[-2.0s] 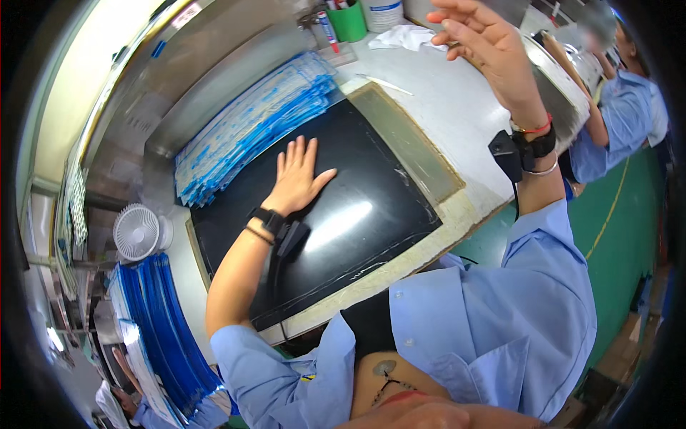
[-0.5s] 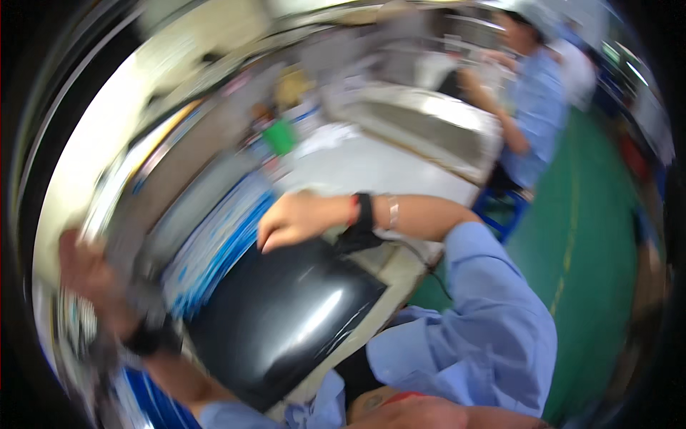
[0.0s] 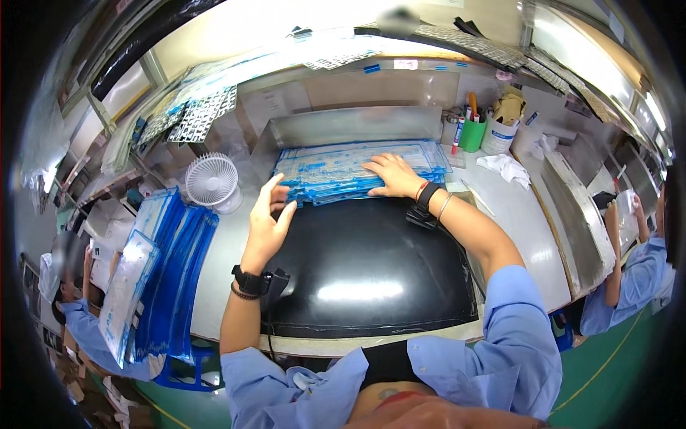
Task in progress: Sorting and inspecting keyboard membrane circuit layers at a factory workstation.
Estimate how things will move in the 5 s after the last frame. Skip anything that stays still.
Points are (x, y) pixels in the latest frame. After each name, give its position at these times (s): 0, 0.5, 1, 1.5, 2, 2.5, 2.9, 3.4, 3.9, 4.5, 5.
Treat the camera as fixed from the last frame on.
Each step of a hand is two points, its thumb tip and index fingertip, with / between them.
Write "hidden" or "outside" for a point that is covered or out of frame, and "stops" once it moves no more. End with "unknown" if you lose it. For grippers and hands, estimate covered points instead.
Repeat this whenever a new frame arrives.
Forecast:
bundle of blue-printed clear membrane sheets: (359, 163) (353, 155) (351, 195) (367, 230) (385, 221) (363, 226) (380, 213) (373, 221) (376, 232) (377, 230) (387, 228)
left hand: (295, 205)/(283, 174) (274, 223)/(260, 203) (293, 225)/(251, 202) (359, 238)/(341, 185) (358, 246)/(351, 183) (265, 245)/(261, 228) (288, 237)/(274, 211) (277, 243)/(260, 222) (309, 258)/(275, 213) (315, 254)/(269, 200) (375, 239)/(364, 164)
right hand: (371, 190)/(366, 163) (374, 153)/(368, 145) (395, 194)/(397, 173) (404, 224)/(402, 199) (404, 230)/(395, 194) (438, 214)/(446, 198) (436, 200)/(445, 175) (443, 210)/(448, 190) (471, 198)/(466, 183) (459, 209)/(461, 190) (456, 208)/(459, 198)

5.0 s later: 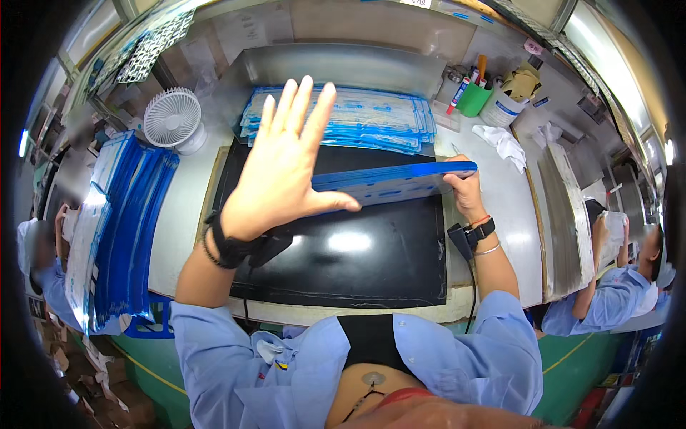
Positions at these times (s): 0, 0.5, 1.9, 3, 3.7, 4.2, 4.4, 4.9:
bundle of blue-printed clear membrane sheets: (359, 186) (343, 189) (403, 202) (530, 224) stops
bundle of blue-printed clear membrane sheets: (348, 114) (348, 114) (348, 114) (348, 114) (336, 109) (340, 154) (346, 203) (358, 201)
left hand: (342, 203)/(339, 111) (337, 197)/(322, 167) (255, 172)/(226, 133) (265, 182)/(240, 153) (258, 177)/(233, 144) (235, 178)/(177, 153) (267, 188)/(199, 144) (337, 226)/(351, 154)
right hand: (441, 177)/(446, 165) (391, 186)/(394, 136) (404, 203)/(432, 190) (367, 133)/(368, 121) (357, 107)/(352, 103) (403, 160)/(401, 142) (391, 205)/(394, 188) (406, 222)/(409, 183)

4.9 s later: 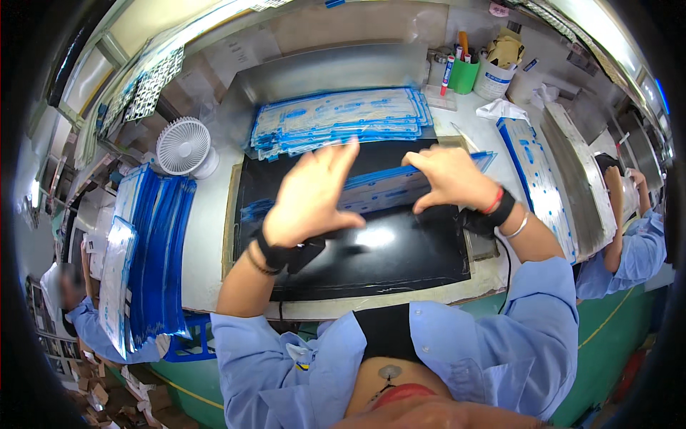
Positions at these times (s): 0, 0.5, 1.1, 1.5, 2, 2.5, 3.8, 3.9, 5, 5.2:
bundle of blue-printed clear membrane sheets: (370, 191) (370, 242) (381, 255) (376, 185) (359, 168) (367, 179) (375, 189) (371, 188) (546, 187) hidden
left hand: (352, 217)/(352, 147) (344, 233)/(342, 176) (331, 270)/(322, 253) (330, 205)/(340, 177) (325, 188)/(323, 135) (281, 209)/(263, 173) (310, 219)/(294, 198) (306, 214)/(293, 205) (275, 201)/(277, 189) (288, 199)/(287, 186)
right hand: (417, 203)/(412, 165) (418, 244)/(417, 205) (449, 243)/(442, 213) (429, 189)/(432, 173) (429, 170)/(428, 142) (478, 148)/(483, 131) (465, 165)/(467, 124) (434, 178)/(440, 124) (550, 165)/(559, 162) (470, 132)/(471, 114)

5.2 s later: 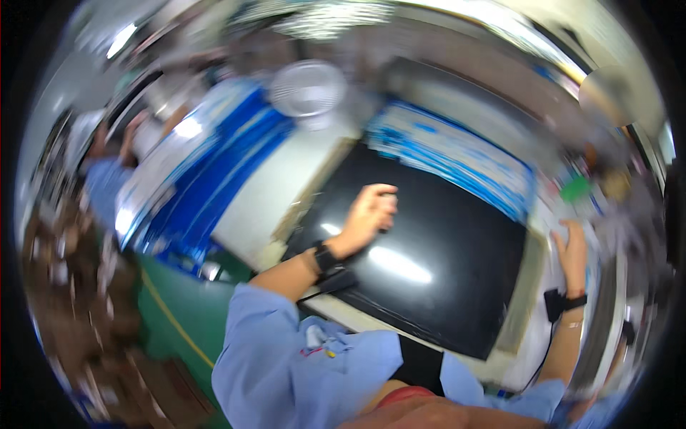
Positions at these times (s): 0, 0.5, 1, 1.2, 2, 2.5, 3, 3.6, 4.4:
bundle of blue-printed clear membrane sheets: (456, 156) (456, 156) (448, 133) (475, 147) (439, 221) (459, 229) (461, 240) (456, 229) (454, 227)
left hand: (389, 202)/(392, 188) (396, 193)/(396, 180) (401, 195)/(398, 178) (388, 186)/(371, 160) (385, 198)/(372, 164) (359, 204)/(355, 180) (386, 221)/(385, 183) (387, 216)/(378, 178) (362, 197)/(374, 186)
right hand: (555, 238)/(565, 224) (470, 173)/(463, 151) (491, 141)/(489, 130) (517, 150)/(518, 131) (488, 239)/(490, 215) (534, 254)/(546, 243) (538, 268)/(546, 243) (545, 261)/(552, 239) (464, 246)/(482, 213)

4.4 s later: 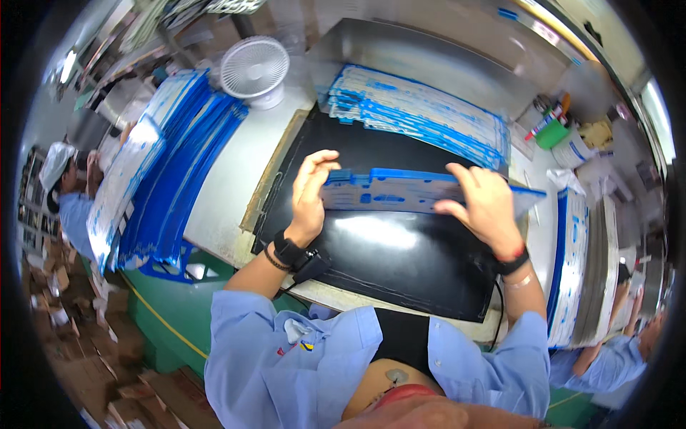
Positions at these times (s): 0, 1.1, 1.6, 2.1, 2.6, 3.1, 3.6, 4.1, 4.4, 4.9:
bundle of blue-printed clear membrane sheets: (423, 191) (575, 259) (581, 256) stops
bundle of blue-printed clear membrane sheets: (420, 110) (420, 110) (420, 110) (420, 108) (436, 91) (422, 188) (438, 192) (429, 184) (430, 192) (428, 193)
left hand: (323, 171)/(334, 157) (316, 164)/(323, 153) (352, 163)/(347, 140) (342, 152)/(339, 135) (310, 138)/(292, 115) (313, 139)/(324, 132) (366, 190)/(362, 145) (344, 178)/(325, 135) (350, 198)/(348, 147) (328, 153)/(344, 150)
right hand: (441, 207)/(455, 170) (578, 260)/(582, 266) (458, 159)/(460, 136) (436, 136)/(426, 119) (492, 99)/(491, 82) (462, 202)/(465, 178) (525, 205)/(537, 192) (522, 208)/(537, 185) (520, 219)/(526, 194) (447, 211)/(463, 167)

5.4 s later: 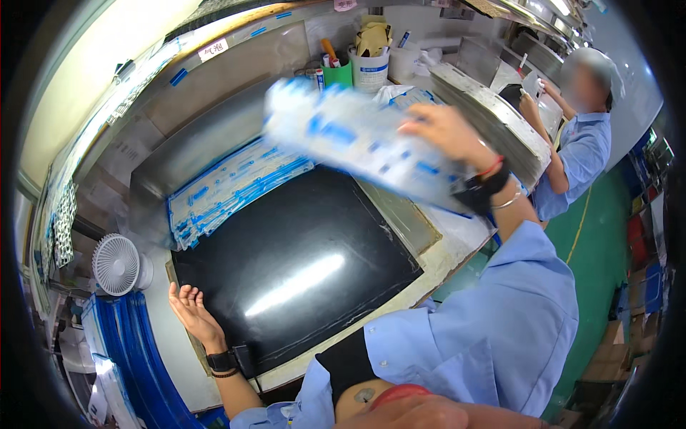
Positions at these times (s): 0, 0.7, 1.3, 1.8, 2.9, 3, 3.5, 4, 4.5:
bundle of blue-printed clear membrane sheets: (370, 142) (457, 145) (452, 147) stops
bundle of blue-printed clear membrane sheets: (236, 188) (236, 188) (236, 188) (236, 188) (261, 242) (290, 259) (267, 242) (281, 241) (274, 245)
left hand: (171, 301)/(173, 281) (184, 291)/(188, 274) (194, 287)/(194, 273) (189, 287)/(188, 272) (191, 288)/(169, 280) (204, 278)/(182, 266) (202, 291)/(171, 273) (230, 284)/(197, 261) (224, 290)/(220, 287)
right hand: (404, 130)/(404, 122) (474, 131)/(482, 139) (292, 181)/(283, 165) (272, 175)/(243, 170) (308, 211)/(298, 187) (326, 233)/(321, 211) (320, 214)/(299, 203) (384, 159)/(382, 137) (295, 228)/(280, 223)

